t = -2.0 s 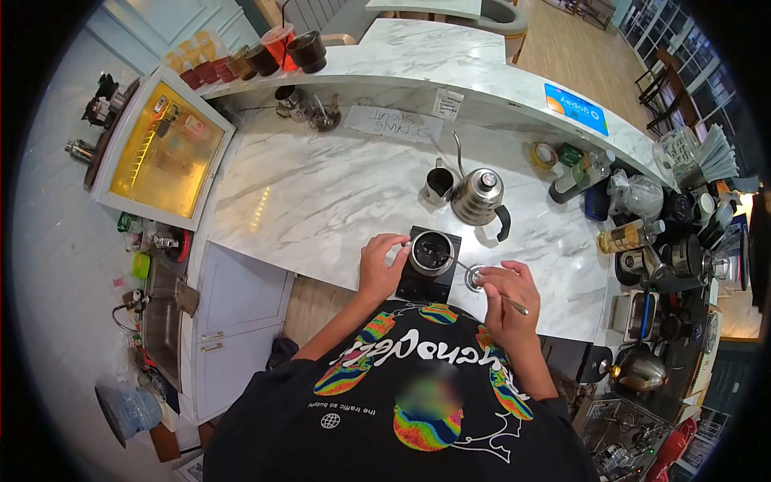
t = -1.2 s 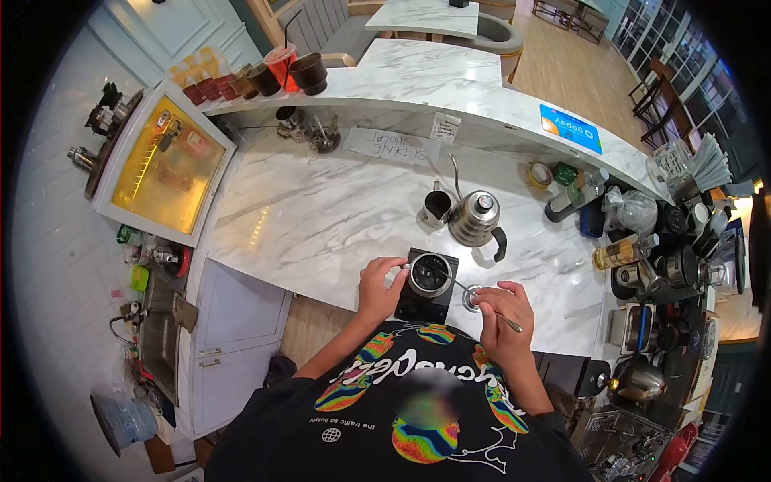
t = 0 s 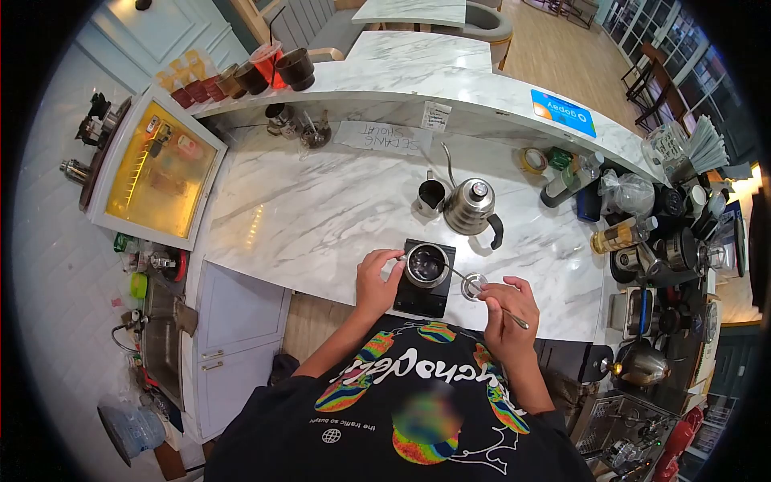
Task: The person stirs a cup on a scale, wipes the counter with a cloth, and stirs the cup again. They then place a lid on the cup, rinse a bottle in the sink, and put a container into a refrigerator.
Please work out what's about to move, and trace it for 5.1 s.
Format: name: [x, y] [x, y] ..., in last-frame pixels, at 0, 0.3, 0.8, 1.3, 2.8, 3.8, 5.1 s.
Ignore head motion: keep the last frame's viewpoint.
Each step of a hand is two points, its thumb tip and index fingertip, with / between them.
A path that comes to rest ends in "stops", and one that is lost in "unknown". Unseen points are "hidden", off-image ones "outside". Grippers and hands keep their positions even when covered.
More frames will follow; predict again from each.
long metal bar spoon: [477, 288] [473, 291] [478, 292] [472, 299] [477, 291] [462, 302] [447, 301]
right hand: [484, 296]/[486, 296] [480, 298]/[480, 299] [485, 300]/[485, 302] [477, 303]/[475, 304] [487, 297]/[486, 298] [472, 308]/[469, 309] [462, 312]/[457, 311]

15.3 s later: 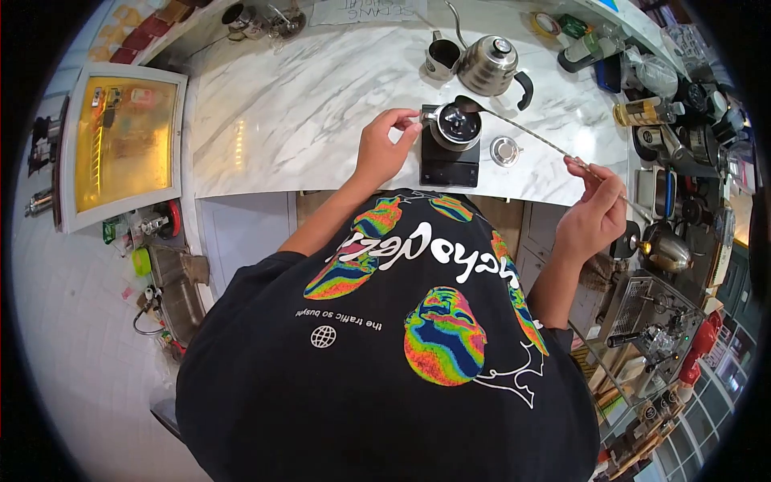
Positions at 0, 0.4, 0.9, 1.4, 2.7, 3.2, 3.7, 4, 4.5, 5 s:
long metal bar spoon: [559, 149] [523, 72] [470, 68] [457, 81] stops
round steel lid: [505, 151] [505, 151] [505, 151] [505, 151] [496, 184] [508, 150] [461, 125] stops
left hand: [417, 129]/[414, 116] [407, 140]/[402, 130] [399, 159]/[391, 148] [421, 168]/[406, 152] [410, 184]/[404, 175] [395, 173]/[391, 161] [376, 171]/[371, 154] [383, 167]/[377, 150] [415, 155]/[407, 132] [567, 140]/[559, 111]
right hand: [613, 177]/[586, 163] [566, 72]/[546, 74] [495, 61]/[490, 66] [512, 142]/[517, 129] [497, 202]/[498, 175] [512, 168]/[516, 144] [471, 154]/[461, 119] [469, 144]/[452, 111] [535, 167]/[553, 139] [622, 79]/[641, 68]

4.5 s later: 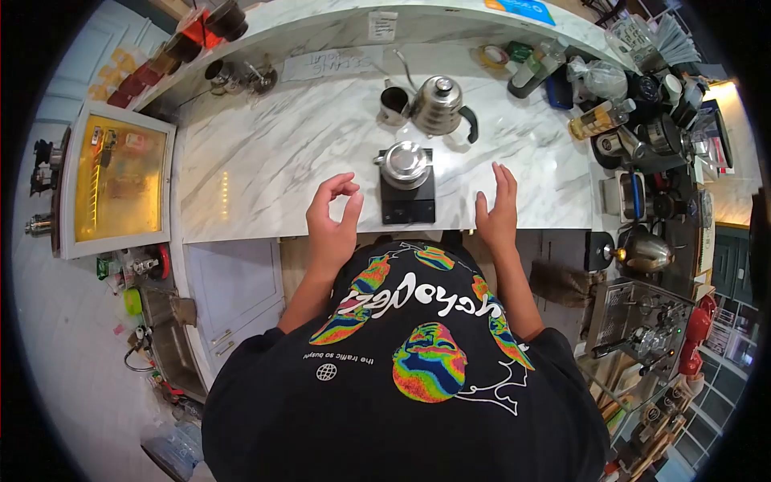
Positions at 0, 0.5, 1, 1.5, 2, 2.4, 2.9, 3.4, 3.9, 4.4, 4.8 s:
green-labelled syrup bottle: [535, 70] [535, 70] [532, 68] [547, 99] [497, 148] [417, 202] [283, 286] [235, 273] [206, 248] [169, 211] [165, 209]
left hand: [359, 195]/[351, 176] [495, 159]/[484, 134] [514, 163]/[502, 146] [507, 148]/[481, 138] [451, 209]/[459, 200] [366, 288]/[373, 275] [263, 355]/[270, 343] [227, 328]/[237, 319] [195, 283]/[206, 276] [146, 256]/[150, 255] [120, 244]/[115, 249]
right hand: [483, 194]/[495, 163] [561, 91]/[580, 75] [553, 44]/[553, 41] [613, 56]/[593, 52] [593, 94]/[552, 88] [471, 182]/[407, 175] [213, 345]/[204, 318] [163, 311]/[161, 299] [146, 263]/[140, 253] [132, 219]/[130, 208] [127, 217]/[126, 205]

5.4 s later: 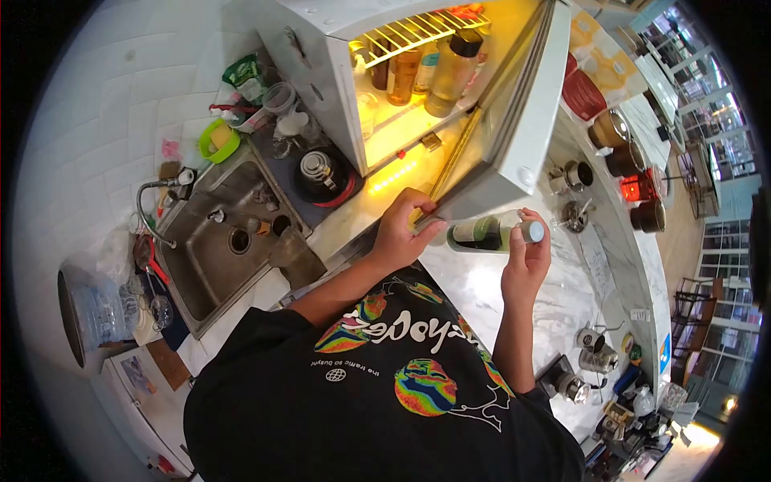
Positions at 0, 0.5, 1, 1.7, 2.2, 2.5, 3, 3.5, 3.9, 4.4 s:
green-labelled syrup bottle: [492, 234] [525, 269] [511, 276] [440, 131] [412, 96] [394, 93] [388, 83] [369, 81] stops
glass mini fridge door: [500, 127] [553, 157] stops
left hand: [442, 223]/[429, 205] [451, 226]/[444, 192] [412, 213]/[402, 182] [346, 201]/[334, 181] [329, 197]/[314, 180] [332, 198]/[317, 181] [329, 210]/[315, 193] [317, 214]/[304, 199] [318, 213]/[306, 200] [315, 219]/[304, 206]
right hand: [513, 229]/[524, 214] [543, 266]/[557, 257] [528, 276]/[541, 267] [447, 115]/[460, 104] [408, 73]/[421, 65] [385, 68]/[401, 61] [381, 101]/[401, 95] [369, 86]/[384, 91] [364, 83]/[376, 89] [359, 79]/[364, 96]

